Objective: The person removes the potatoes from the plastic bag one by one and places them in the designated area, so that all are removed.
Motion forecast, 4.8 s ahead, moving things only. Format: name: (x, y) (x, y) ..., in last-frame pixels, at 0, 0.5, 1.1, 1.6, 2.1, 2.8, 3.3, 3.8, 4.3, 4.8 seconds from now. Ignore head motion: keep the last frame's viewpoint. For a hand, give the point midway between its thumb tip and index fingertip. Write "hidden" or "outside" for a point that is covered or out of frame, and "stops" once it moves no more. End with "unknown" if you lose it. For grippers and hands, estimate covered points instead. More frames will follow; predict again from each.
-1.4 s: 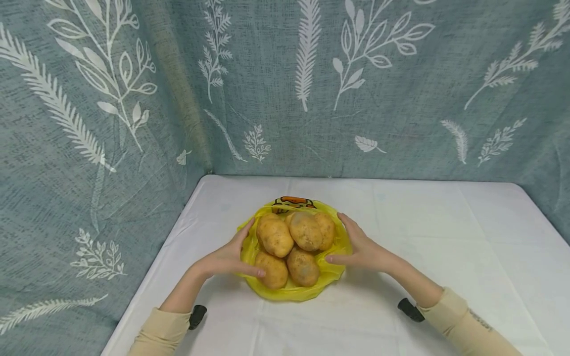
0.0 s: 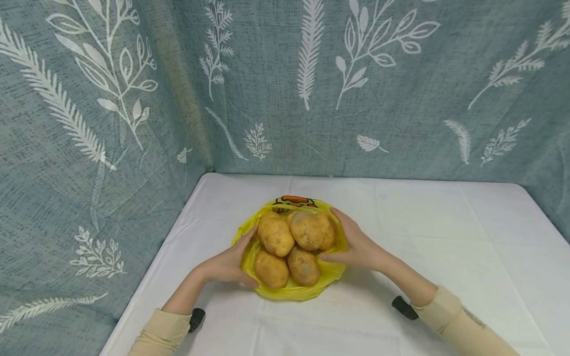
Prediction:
potato with a grayish patch: (306, 230) (306, 230) (306, 229) (316, 224) (332, 220) (354, 214) (361, 217) (360, 221) stops
right hand: (313, 229) (299, 227) (297, 226) (306, 222) unknown

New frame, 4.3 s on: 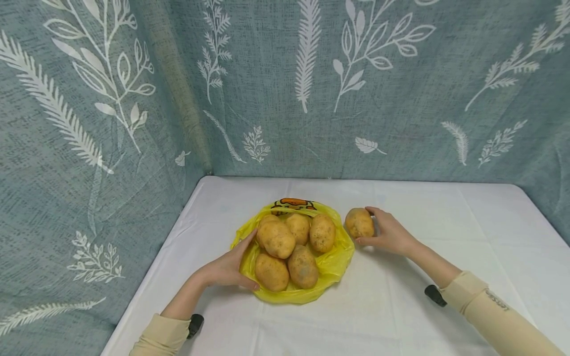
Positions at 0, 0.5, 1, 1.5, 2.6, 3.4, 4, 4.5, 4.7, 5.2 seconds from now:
right hand: (347, 222) (348, 222) (350, 220) (350, 216) (320, 213) (289, 224) (275, 234) (272, 237) stops

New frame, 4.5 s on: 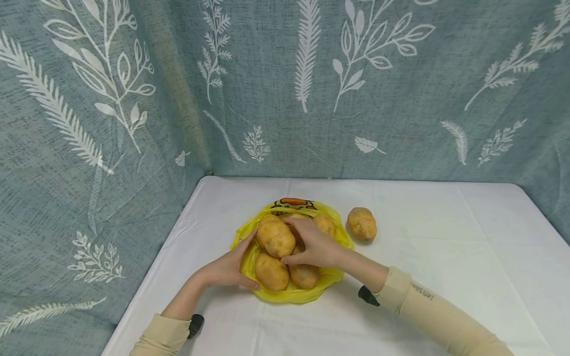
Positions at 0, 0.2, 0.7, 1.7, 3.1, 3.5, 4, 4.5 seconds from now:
large yellow potato: (278, 238) (278, 238) (278, 238) (295, 229) (345, 218) (362, 217) (382, 217) (393, 218)
right hand: (272, 237) (271, 237) (271, 237) (287, 228) (338, 219) (354, 217) (373, 218) (384, 220)

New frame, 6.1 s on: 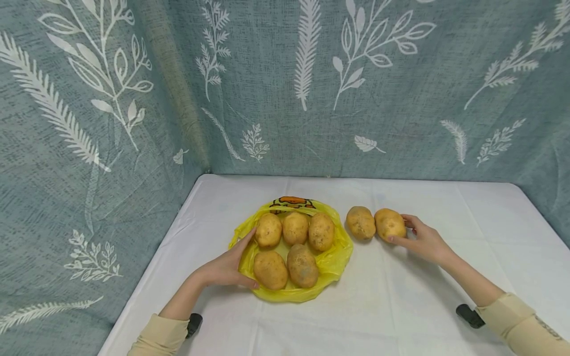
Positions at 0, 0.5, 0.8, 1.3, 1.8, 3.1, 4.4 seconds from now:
right hand: (379, 224) (380, 225) (381, 225) (383, 223) (379, 218) (342, 218) (310, 227)

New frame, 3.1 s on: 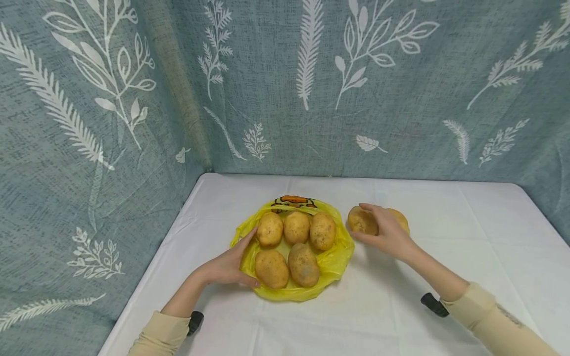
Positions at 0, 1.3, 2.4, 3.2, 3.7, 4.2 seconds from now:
oval speckled yellow potato: (322, 230) (322, 230) (323, 231) (328, 227) (341, 223) (355, 219)
right hand: (343, 217) (312, 226) (310, 227) (316, 222) unknown

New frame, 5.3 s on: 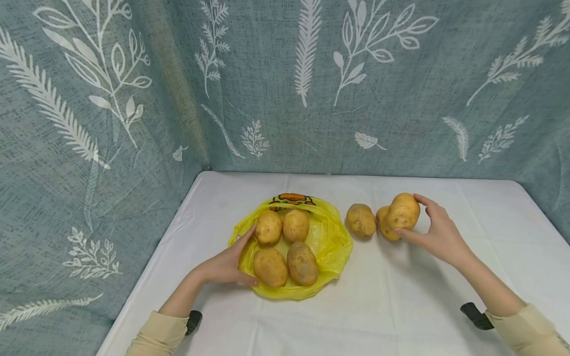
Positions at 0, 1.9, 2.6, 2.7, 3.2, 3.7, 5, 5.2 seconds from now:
oval speckled yellow potato: (403, 214) (423, 228) stops
right hand: (391, 211) (406, 225) (404, 224) (405, 224) (404, 221) (396, 216) (353, 221) (345, 223)

